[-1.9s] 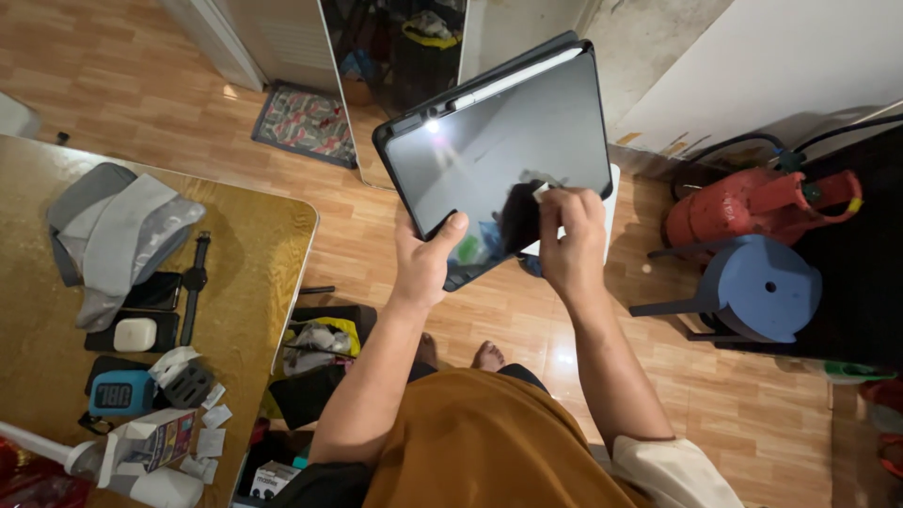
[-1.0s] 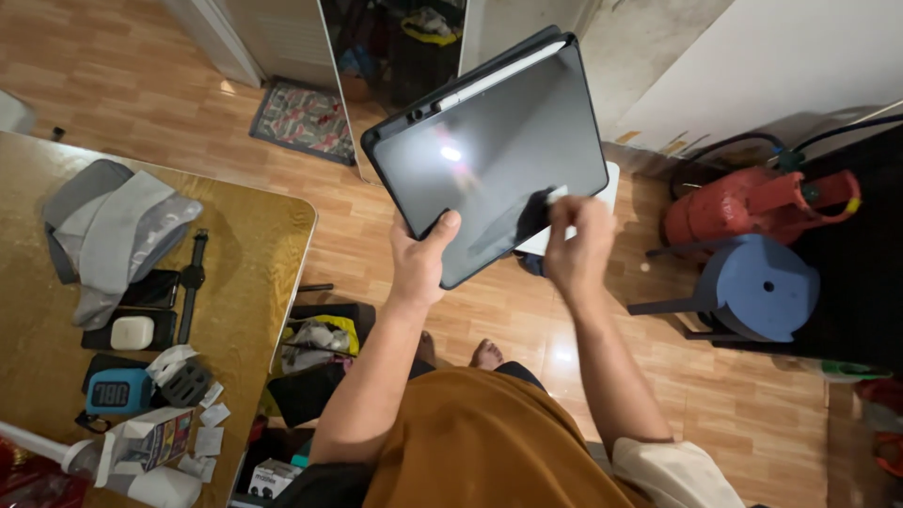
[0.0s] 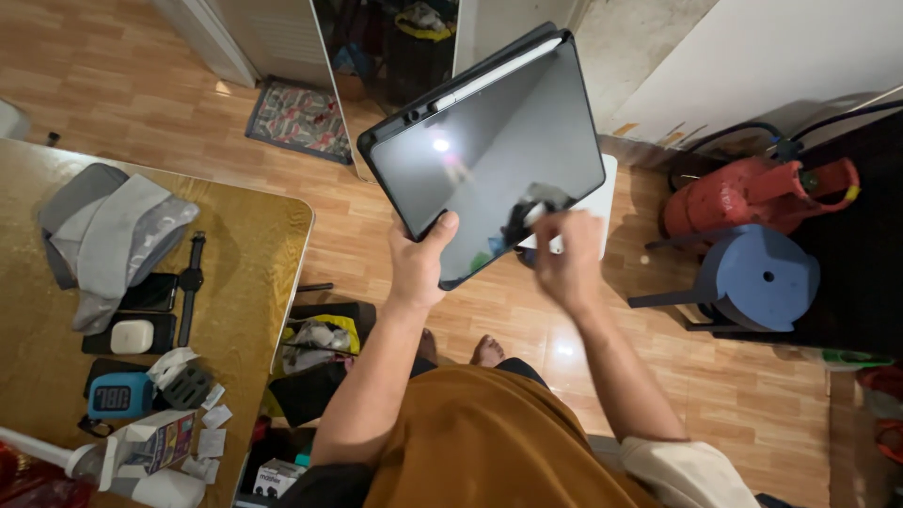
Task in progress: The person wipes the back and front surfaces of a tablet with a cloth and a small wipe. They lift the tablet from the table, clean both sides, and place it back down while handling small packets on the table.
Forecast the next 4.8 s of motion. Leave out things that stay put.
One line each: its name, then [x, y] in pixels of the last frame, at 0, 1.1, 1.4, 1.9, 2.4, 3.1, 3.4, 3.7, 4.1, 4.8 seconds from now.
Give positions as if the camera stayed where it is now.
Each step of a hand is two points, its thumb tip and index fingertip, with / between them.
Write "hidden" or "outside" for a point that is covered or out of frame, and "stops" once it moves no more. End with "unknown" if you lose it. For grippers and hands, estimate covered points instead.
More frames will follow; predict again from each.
black tablet in case with white stylus: [488, 151] [488, 157] [489, 156] [499, 156] [497, 153] [509, 160] [511, 166] [523, 184] [547, 210] [555, 221]
small white wipe: [536, 214] [627, 188] [608, 213] [497, 240] [477, 268] [467, 281] [463, 287] [606, 170] [635, 173] [485, 212]
left hand: [465, 211]/[439, 189] [461, 204]/[442, 197] [463, 202]/[442, 194] [472, 203]/[452, 195] [470, 203]/[446, 191] [446, 198]/[449, 212] [447, 206]/[448, 224] [455, 211]/[454, 219] [504, 282]/[503, 220] [509, 287]/[501, 234]
right hand: [536, 229]/[537, 233] [632, 194]/[632, 196] [613, 216]/[611, 204] [508, 255]/[497, 253] [504, 290]/[482, 277] [475, 288]/[455, 271] [503, 312]/[473, 295] [612, 175]/[609, 181] [641, 173]/[641, 170] [495, 213]/[487, 220]

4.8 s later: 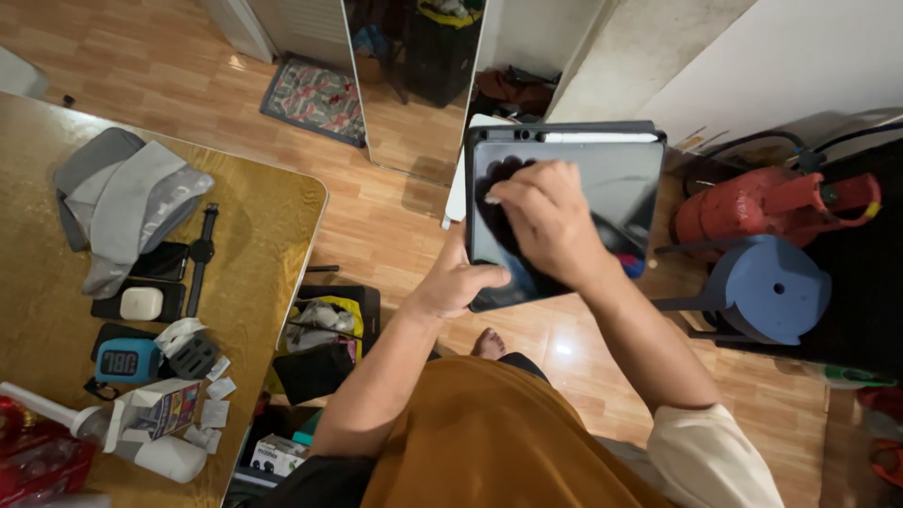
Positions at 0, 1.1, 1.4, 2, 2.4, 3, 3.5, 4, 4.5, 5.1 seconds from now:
black tablet in case with white stylus: [562, 210] [573, 209] [564, 206] [563, 198] [562, 194] [560, 194] [552, 195] [548, 192] [535, 167] [525, 165]
small white wipe: [492, 198] [493, 240] [489, 253] [488, 229] [491, 204] [495, 166] [504, 146] [535, 126] [602, 123] [677, 120]
left hand: [511, 275]/[505, 222] [521, 270]/[520, 214] [515, 263]/[517, 202] [519, 255]/[516, 193] [520, 255]/[518, 203] [515, 260]/[516, 198] [507, 260]/[501, 193] [499, 257]/[492, 194] [486, 239]/[470, 195] [468, 184]/[460, 197]
right hand: [502, 199]/[494, 206] [505, 227]/[494, 217] [506, 257]/[497, 252] [494, 236]/[501, 241] [497, 236]/[506, 240] [500, 180]/[507, 178] [512, 150]/[515, 150] [540, 130]/[540, 134] [668, 131]/[667, 136] [693, 121]/[689, 125]

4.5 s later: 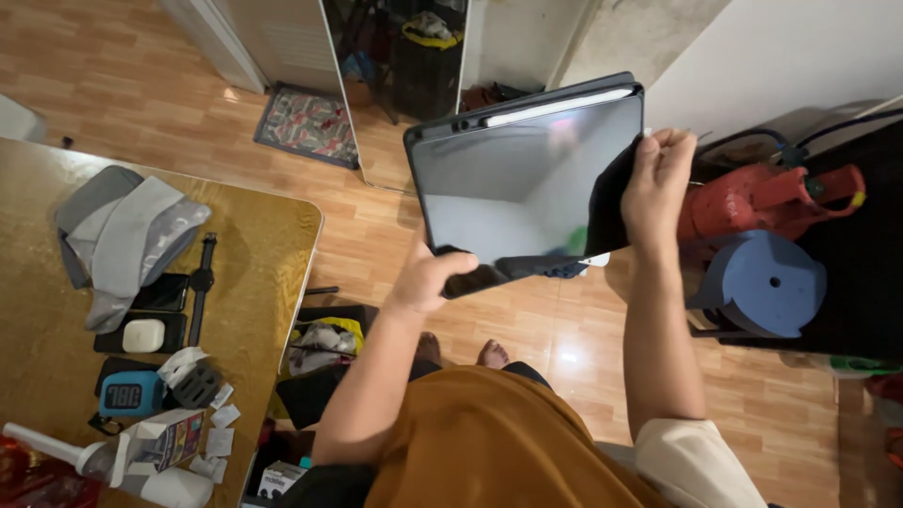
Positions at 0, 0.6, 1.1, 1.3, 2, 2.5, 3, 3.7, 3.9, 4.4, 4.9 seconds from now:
black tablet in case with white stylus: [529, 183] [516, 182] [510, 152] [530, 161] [515, 205] [524, 212] [526, 203] [529, 200] [530, 201] [510, 173] [502, 165]
small white wipe: [592, 139] [666, 132] [626, 176] [630, 170] [641, 150] [624, 190] [593, 191] [556, 197] [560, 200] [607, 222] [529, 255]
left hand: [484, 256]/[466, 213] [462, 203]/[455, 216] [452, 209]/[447, 210] [474, 250]/[466, 224] [489, 229]/[482, 230] [504, 228]/[485, 233] [504, 222]/[477, 235] [508, 228]/[496, 231] [503, 228]/[495, 229] [504, 196]/[479, 216] [488, 201]/[477, 209]
right hand: [658, 143]/[657, 148] [681, 133]/[678, 137] [641, 153]/[616, 138] [623, 140]/[611, 141] [638, 154]/[669, 135] [615, 193]/[632, 165] [599, 200]/[600, 188] [568, 200]/[565, 203] [563, 211]/[558, 217] [612, 225]/[612, 217] [545, 263]/[538, 264]

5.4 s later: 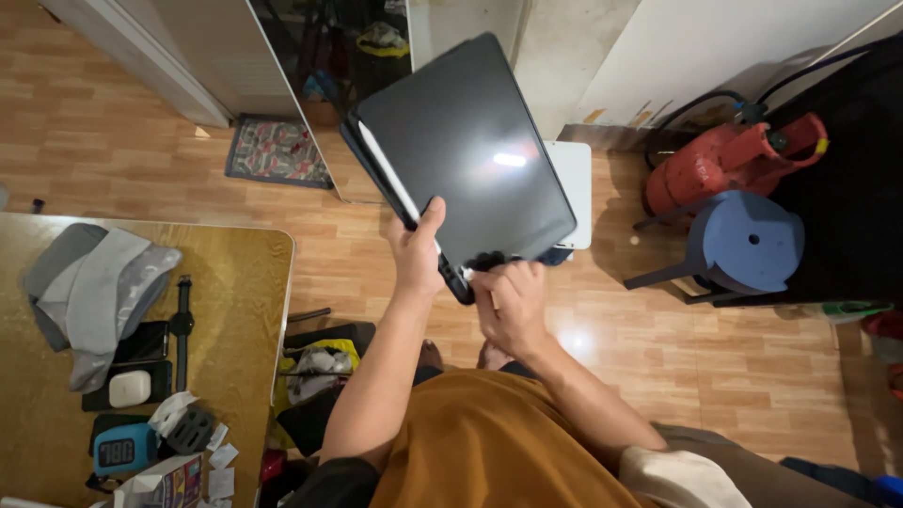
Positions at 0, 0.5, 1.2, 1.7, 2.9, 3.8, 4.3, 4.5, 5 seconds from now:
black tablet in case with white stylus: [461, 168] [473, 177] [502, 215] [506, 229] [517, 241] [521, 241] [516, 238] [511, 242] [503, 241]
small white wipe: [468, 274] [561, 199] [563, 171] [522, 193] [555, 145] [494, 170] [494, 163] [556, 145] [562, 145]
left hand: [445, 201]/[432, 207] [451, 211]/[436, 207] [473, 224]/[460, 228] [479, 232]/[465, 236] [485, 238]/[478, 240] [497, 231]/[490, 235] [499, 229]/[490, 233] [487, 242]/[478, 247] [476, 247]/[470, 247]
right hand: [485, 278]/[486, 292] [580, 203]/[576, 201] [581, 177]/[578, 166] [540, 189]/[533, 182] [561, 160]/[555, 154] [495, 183]/[489, 193] [508, 182]/[490, 179] [559, 170]/[539, 168] [568, 161]/[551, 162]

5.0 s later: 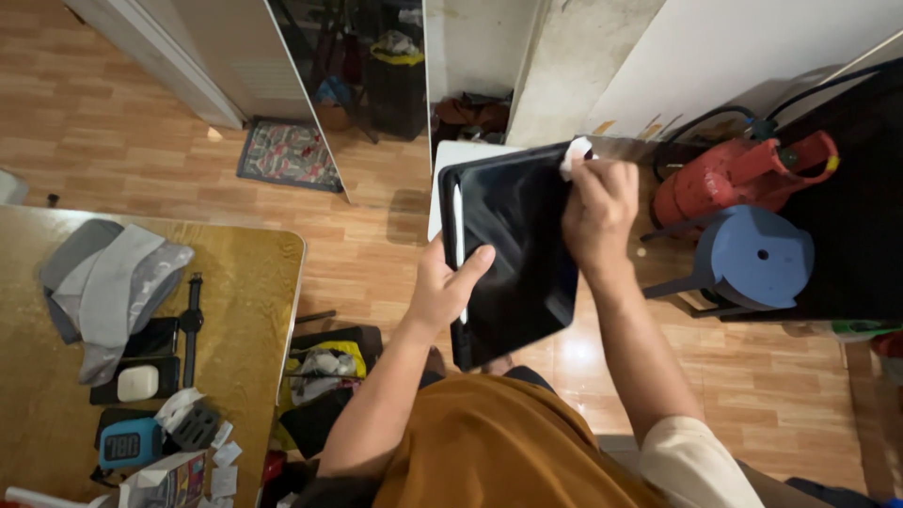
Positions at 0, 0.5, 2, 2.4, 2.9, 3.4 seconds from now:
black tablet in case with white stylus: [512, 248] [523, 249] [527, 258] stops
small white wipe: [576, 155] [587, 155] [606, 159] [505, 179] [497, 192] [510, 175]
left hand: [485, 254]/[478, 253] [491, 258]/[486, 258] [500, 263]/[497, 255] [510, 255]/[505, 244] stops
right hand: [581, 172]/[565, 172] [587, 174]/[576, 161] [604, 178]/[596, 171] [506, 201]/[493, 196] [507, 221]/[491, 212] [524, 190]/[509, 192]

